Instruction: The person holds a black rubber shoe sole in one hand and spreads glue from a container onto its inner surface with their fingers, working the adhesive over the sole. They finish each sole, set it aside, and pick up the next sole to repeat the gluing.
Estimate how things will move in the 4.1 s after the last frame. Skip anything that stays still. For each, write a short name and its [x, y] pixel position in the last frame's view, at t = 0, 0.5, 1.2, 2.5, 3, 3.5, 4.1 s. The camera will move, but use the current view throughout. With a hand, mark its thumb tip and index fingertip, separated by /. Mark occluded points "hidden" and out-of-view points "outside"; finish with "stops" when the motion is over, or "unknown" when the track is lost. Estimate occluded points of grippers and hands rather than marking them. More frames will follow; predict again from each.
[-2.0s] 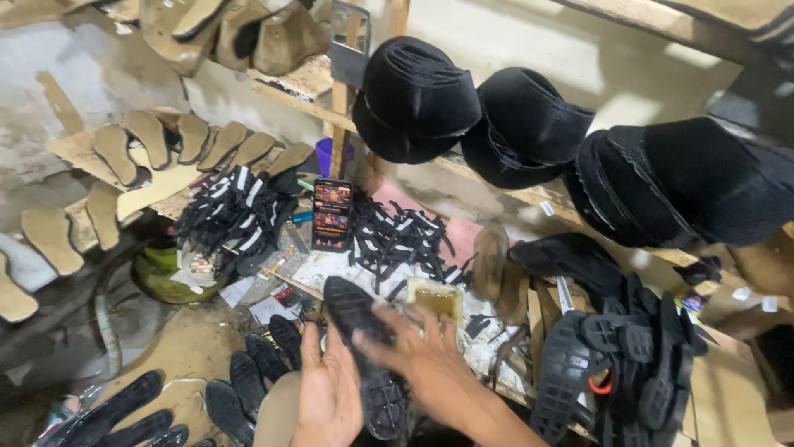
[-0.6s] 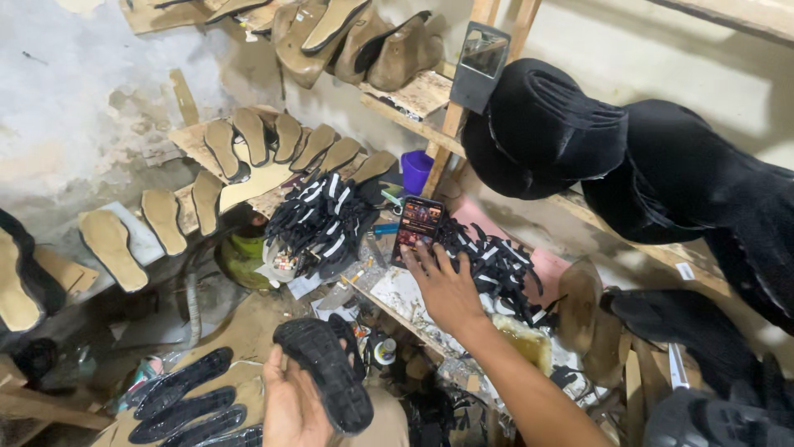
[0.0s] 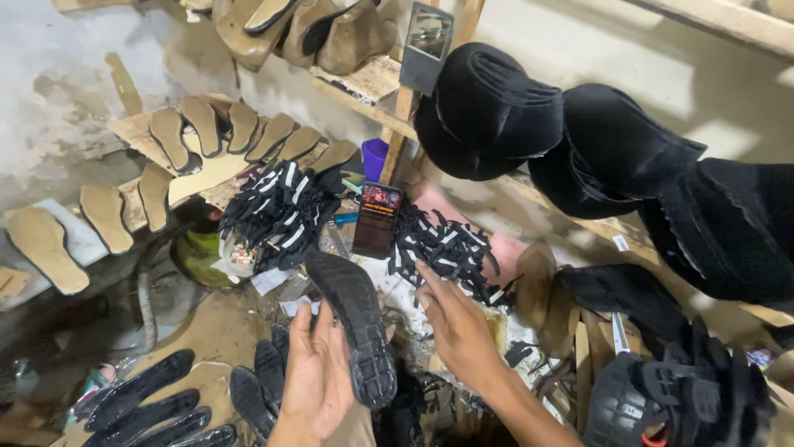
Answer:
black rubber shoe sole: [355, 325] [382, 327] [436, 351] [197, 382] outside outside hidden
left hand: [304, 304]/[354, 284] [328, 293]/[388, 277] [429, 373]/[421, 314] [177, 373]/[163, 366] outside outside [504, 309]/[487, 256]
right hand: [425, 311]/[421, 270] [457, 405]/[393, 399] [522, 346]/[471, 304] [519, 399]/[527, 355] [492, 367]/[491, 337] [489, 376]/[484, 344] [585, 418]/[620, 372]

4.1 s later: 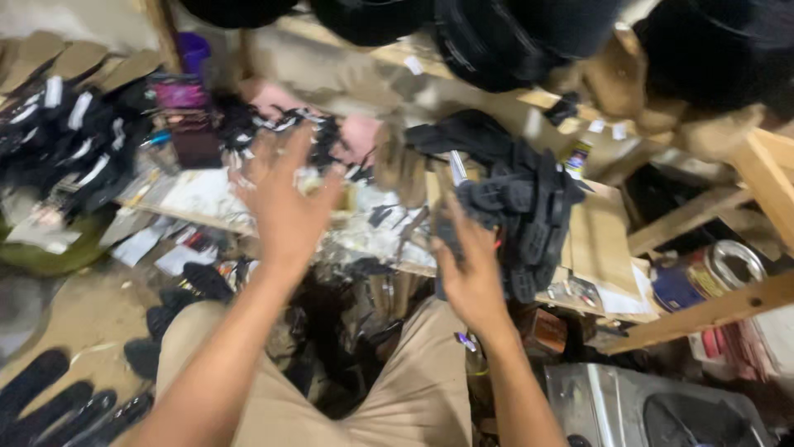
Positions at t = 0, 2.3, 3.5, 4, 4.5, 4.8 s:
black rubber shoe sole: [452, 242] hidden [354, 244] [337, 260] [281, 283] [277, 255]
right hand: [436, 243]/[452, 195] [368, 267]/[367, 243] [529, 232]/[523, 179] [366, 228]/[376, 179] [343, 221]/[343, 210] [350, 219]/[345, 208]

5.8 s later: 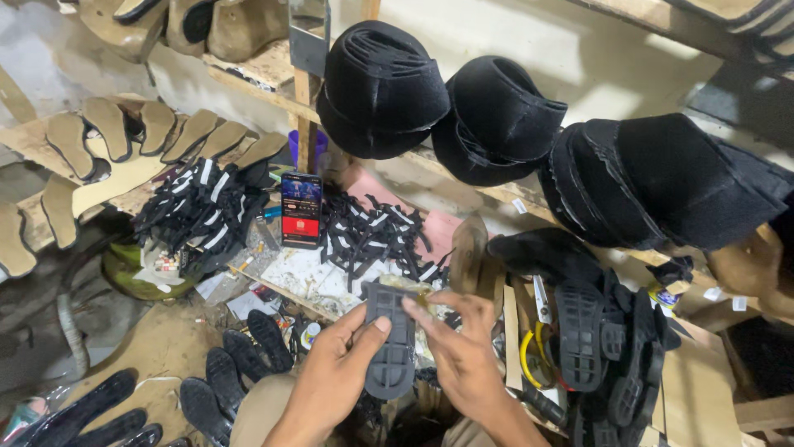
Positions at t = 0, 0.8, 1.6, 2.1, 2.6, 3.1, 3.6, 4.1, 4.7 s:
black rubber shoe sole: [390, 338] [372, 308] [393, 302] [376, 361] [373, 354] [382, 358] [358, 347] [360, 344] [399, 359]
left hand: [383, 322]/[399, 307] [389, 320]/[347, 290] [379, 322]/[360, 267] [379, 352]/[372, 318] [371, 375]/[366, 320] [373, 384]/[378, 316] [357, 355]/[346, 314] [360, 361]/[360, 317] [399, 361]/[411, 324]
right hand: [436, 343]/[412, 315] [452, 362]/[420, 332] [453, 346]/[478, 297] [403, 353]/[420, 299] [429, 331]/[419, 309] [448, 343]/[412, 332] [431, 349]/[392, 331] [421, 324]/[414, 321] [442, 339]/[419, 315]

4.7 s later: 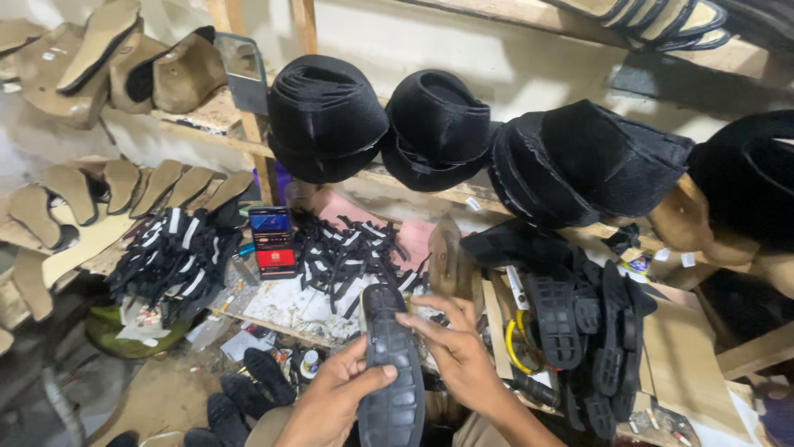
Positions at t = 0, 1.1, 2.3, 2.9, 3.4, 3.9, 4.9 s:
black rubber shoe sole: [390, 369] [370, 326] [323, 294] [362, 359] [363, 338] [367, 351] [356, 361]
left hand: [389, 371]/[397, 333] [378, 336]/[371, 294] [314, 317]/[287, 269] [366, 341]/[368, 304] [365, 314]/[365, 288] [370, 350]/[372, 317] [355, 359]/[355, 325]
right hand: [428, 342]/[401, 323] [441, 350]/[404, 336] [398, 333]/[400, 307] [423, 332]/[392, 315] [413, 349]/[400, 315] [428, 344]/[390, 327] [420, 335]/[397, 307]

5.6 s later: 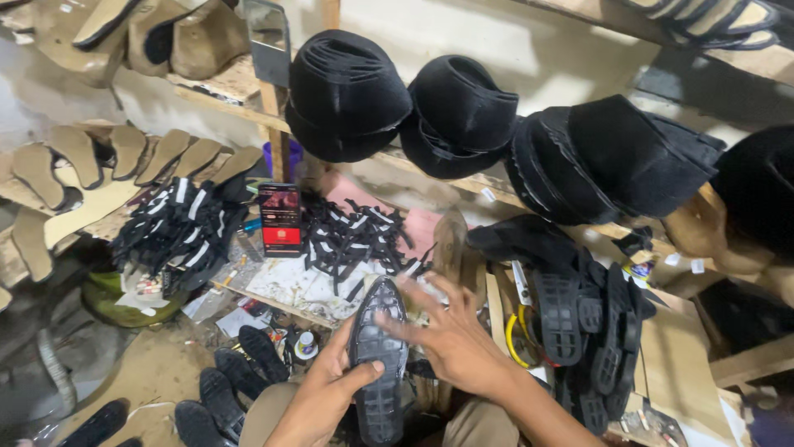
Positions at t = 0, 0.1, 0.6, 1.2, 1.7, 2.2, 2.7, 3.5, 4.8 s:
black rubber shoe sole: [378, 360] [384, 359] [392, 372] [352, 352] [349, 355] [137, 432] outside hidden hidden
black rubber shoe sole: [560, 318] [560, 318] [560, 318] [560, 318] [560, 318] hidden hidden [556, 305] [378, 352]
left hand: [379, 371]/[371, 311] [385, 377]/[378, 311] [387, 378]/[380, 307] [313, 316]/[359, 310] [275, 324]/[346, 305] [83, 425]/[124, 407] outside [401, 332]/[401, 328] [385, 406]/[390, 359]
right hand: [430, 340]/[386, 318] [443, 334]/[387, 315] [445, 321]/[384, 311] [406, 367]/[373, 313] [411, 377]/[344, 364] [423, 334]/[394, 308] [475, 354]/[460, 316] [545, 332]/[588, 284] [419, 301]/[443, 246]

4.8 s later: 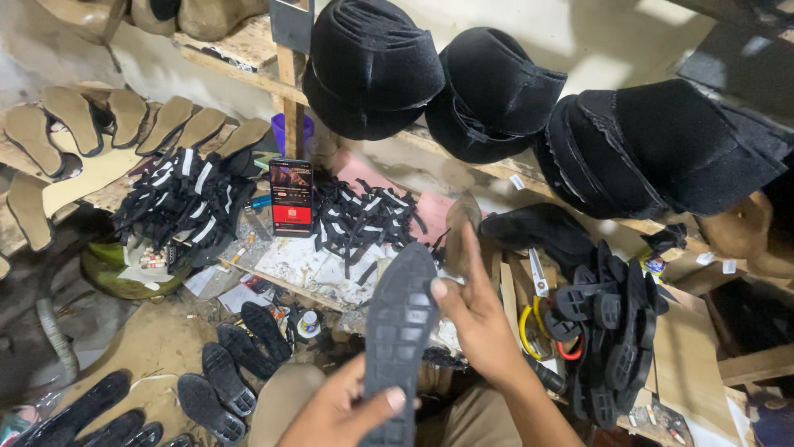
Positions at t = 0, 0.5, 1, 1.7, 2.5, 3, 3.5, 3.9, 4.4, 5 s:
black rubber shoe sole: [397, 341] [352, 347] [386, 334] [407, 312] [413, 291] [419, 345] [368, 350] [368, 356] [400, 366] [371, 348]
left hand: [396, 393]/[401, 345] [352, 339]/[357, 314] [373, 310]/[390, 302] [395, 301]/[384, 287] [381, 309]/[356, 255] [413, 326]/[407, 280] [364, 344]/[346, 307] [364, 362]/[365, 313] [391, 379]/[395, 317] [365, 345]/[348, 306]
right hand: [435, 288]/[461, 232] [412, 295]/[411, 285] [438, 316]/[425, 289] [457, 356]/[432, 334] [465, 342]/[453, 302] [472, 319]/[450, 276] [406, 308]/[409, 278] [422, 316]/[413, 303] [456, 330]/[408, 313] [405, 305]/[406, 286]

